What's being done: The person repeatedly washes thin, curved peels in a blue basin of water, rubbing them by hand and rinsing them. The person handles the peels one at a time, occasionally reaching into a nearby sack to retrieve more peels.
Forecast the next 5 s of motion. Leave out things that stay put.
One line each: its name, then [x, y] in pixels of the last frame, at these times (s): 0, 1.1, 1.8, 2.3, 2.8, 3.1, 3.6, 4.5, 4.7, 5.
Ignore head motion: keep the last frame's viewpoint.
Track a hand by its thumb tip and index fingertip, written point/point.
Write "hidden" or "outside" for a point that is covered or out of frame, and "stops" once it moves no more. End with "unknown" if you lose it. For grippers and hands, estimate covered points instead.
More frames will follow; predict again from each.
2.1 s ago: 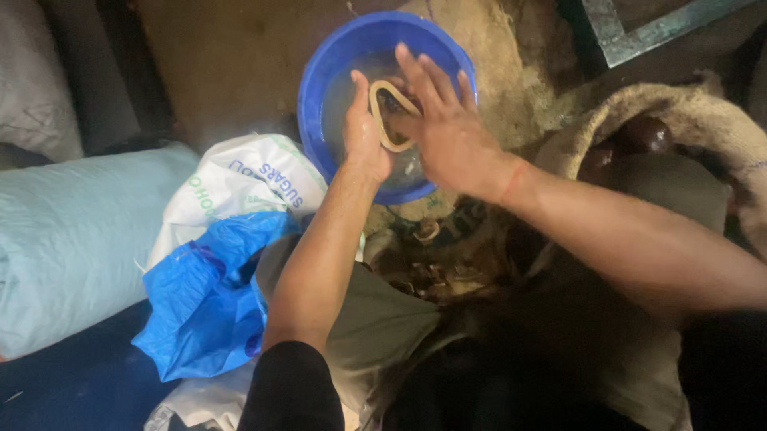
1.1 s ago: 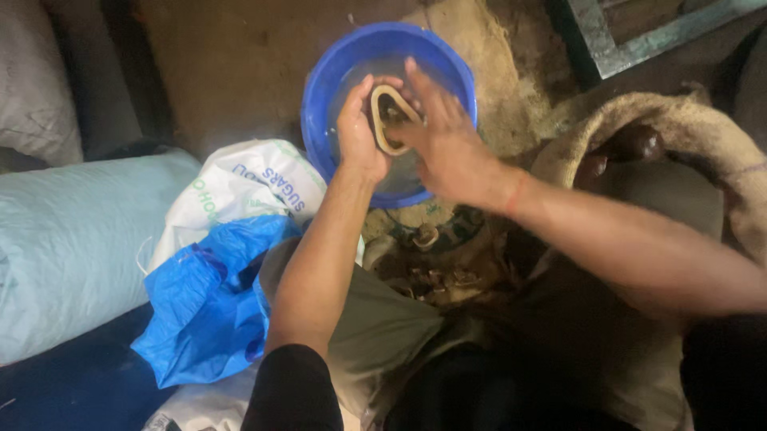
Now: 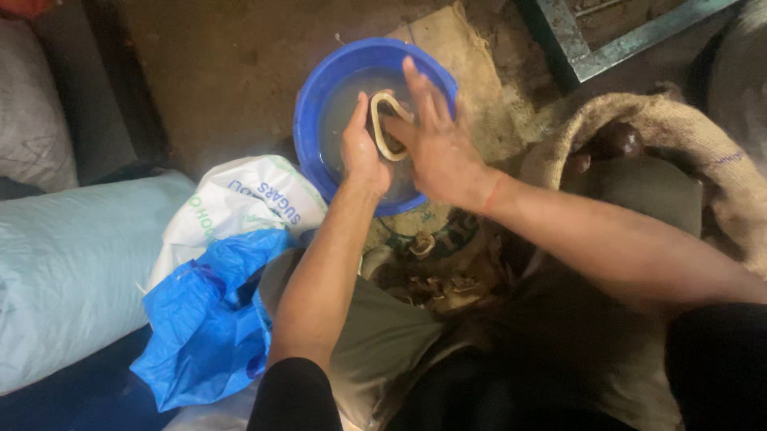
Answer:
dark brown hollow shell with pale rim: [391, 123] [401, 125] [397, 124] [401, 117] [403, 120] [402, 119] [396, 114] [380, 115] [377, 114] [372, 116]
left hand: [362, 96]/[389, 96] [370, 103]/[389, 90] [368, 106]/[387, 89] [375, 101]/[387, 91] [380, 97]/[396, 91] [378, 91]/[395, 88] [371, 87]/[397, 80] [327, 97]/[375, 88] [332, 96]/[373, 88] [323, 98]/[364, 95]
right hand: [423, 156]/[390, 119] [425, 155]/[399, 104] [423, 163]/[397, 121] [430, 146]/[405, 104] [438, 158]/[402, 111] [438, 162]/[404, 131] [432, 144]/[392, 106] [414, 172]/[388, 127] stops

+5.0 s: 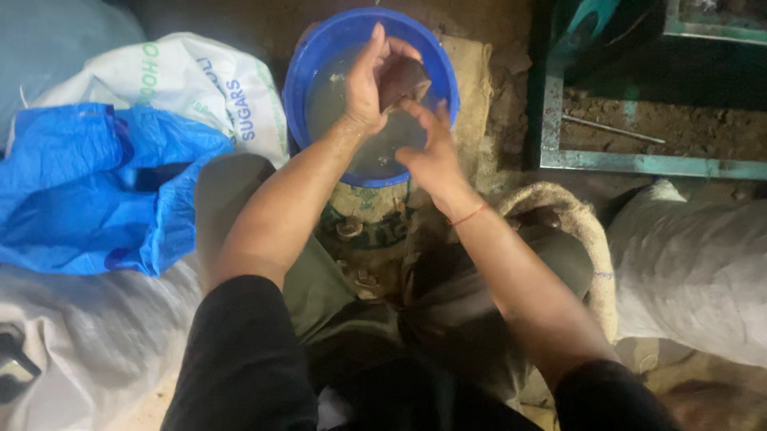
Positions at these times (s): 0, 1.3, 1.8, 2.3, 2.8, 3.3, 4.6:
dark brown hollow shell with pale rim: [404, 83] [409, 94] [412, 98] [411, 101] [417, 107] [388, 129] [395, 107]
left hand: [375, 34]/[409, 60] [390, 44]/[419, 61] [395, 50]/[426, 78] [396, 52]/[431, 78] [398, 58]/[429, 84] [399, 141]/[385, 113] [383, 114]/[402, 98]
right hand: [401, 155]/[403, 102] [433, 145]/[404, 95] [429, 126]/[419, 85] [424, 119]/[421, 81] [426, 139]/[424, 94] [531, 109]/[580, 86] [406, 130]/[406, 125]

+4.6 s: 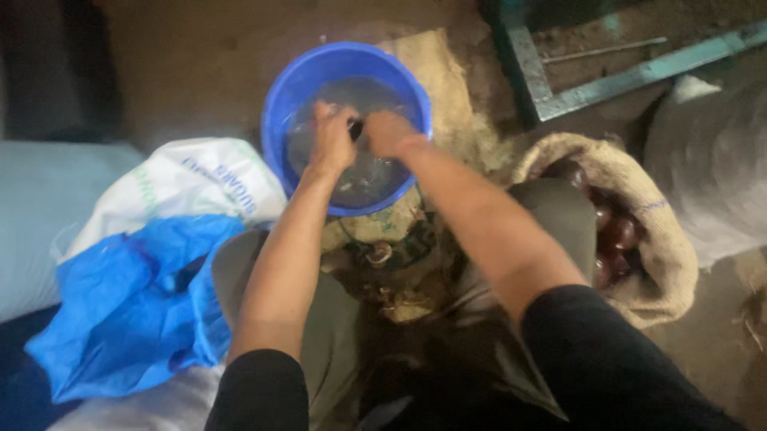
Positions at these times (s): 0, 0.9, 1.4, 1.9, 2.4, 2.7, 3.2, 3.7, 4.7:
dark brown hollow shell with pale rim: [356, 128] [354, 91] [348, 94] [352, 94] [351, 94] [356, 99] [366, 106] [349, 90] [351, 98]
left hand: [349, 138]/[358, 118] [321, 54]/[345, 56] [308, 57]/[341, 58] [310, 68]/[362, 66] [311, 78]/[338, 69] [313, 77]/[344, 67] [327, 67]/[355, 72] [294, 55]/[345, 65] [314, 59]/[350, 71]
right hand: [374, 143]/[373, 139] [364, 97]/[365, 97] [345, 84]/[350, 92] [352, 78]/[355, 94] [358, 81]/[372, 78] [356, 80]/[374, 88] [369, 86]/[364, 60] [372, 96]/[373, 110] [366, 98]/[363, 105]

